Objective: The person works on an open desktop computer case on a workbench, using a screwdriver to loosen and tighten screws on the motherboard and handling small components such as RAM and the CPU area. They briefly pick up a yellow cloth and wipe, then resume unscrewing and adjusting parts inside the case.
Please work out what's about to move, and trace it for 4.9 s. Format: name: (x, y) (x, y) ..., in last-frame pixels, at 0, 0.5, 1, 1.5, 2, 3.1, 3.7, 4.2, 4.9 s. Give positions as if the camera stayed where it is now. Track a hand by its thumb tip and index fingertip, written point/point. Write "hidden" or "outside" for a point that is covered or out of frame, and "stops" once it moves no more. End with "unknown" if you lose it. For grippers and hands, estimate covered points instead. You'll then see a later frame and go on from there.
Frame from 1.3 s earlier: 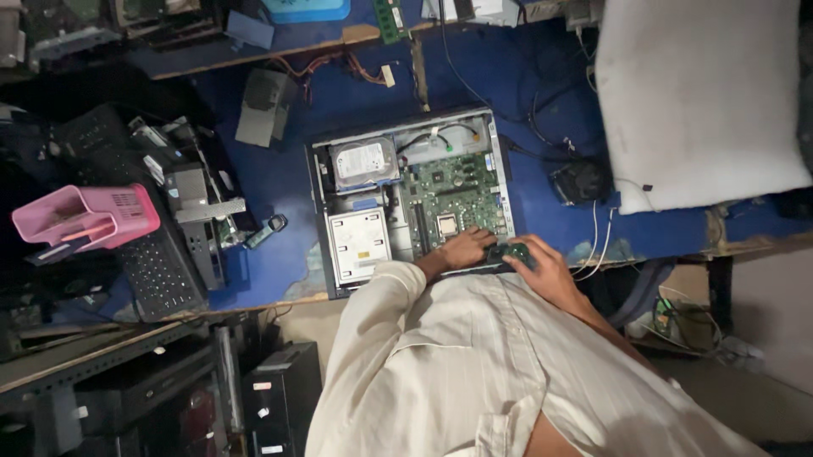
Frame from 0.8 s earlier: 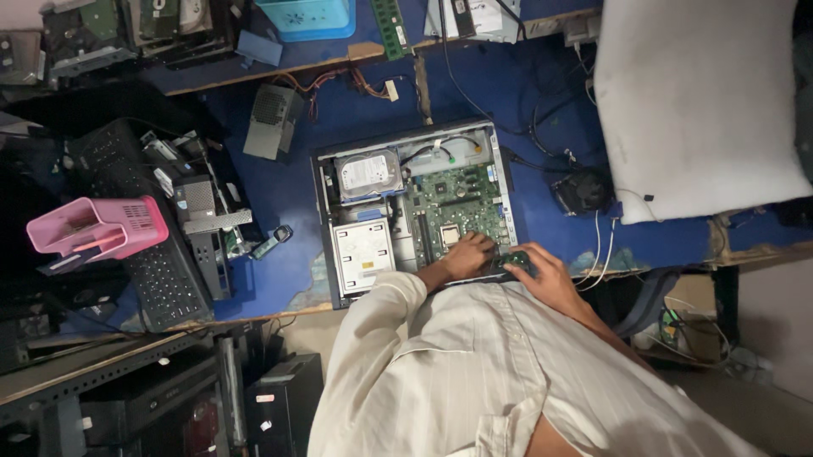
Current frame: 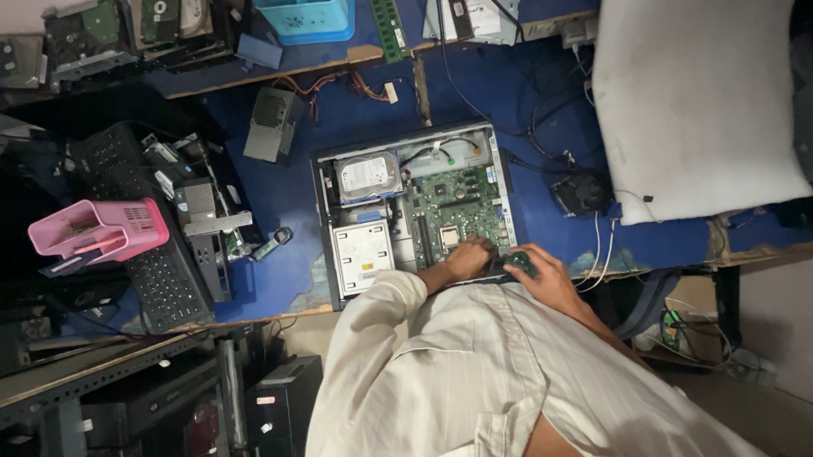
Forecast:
green-handled screwdriver: (514, 260) (515, 261) (513, 261) (533, 274) (532, 276) (531, 277) (525, 281) (520, 273) (514, 259)
left hand: (484, 270)/(490, 258) (484, 268)/(494, 254) (487, 264)/(496, 251) (483, 257)/(488, 251) (477, 285)/(484, 280) (474, 288)/(488, 275) (475, 291)/(489, 273) (482, 279)/(491, 268) (487, 269)/(496, 256)
right hand: (508, 268)/(512, 251) (508, 267)/(513, 251) (508, 267)/(512, 251) (526, 278)/(534, 265) (525, 281)/(534, 266) (522, 282)/(532, 267) (515, 285)/(524, 270) (511, 279)/(517, 262) (510, 267)/(514, 251)

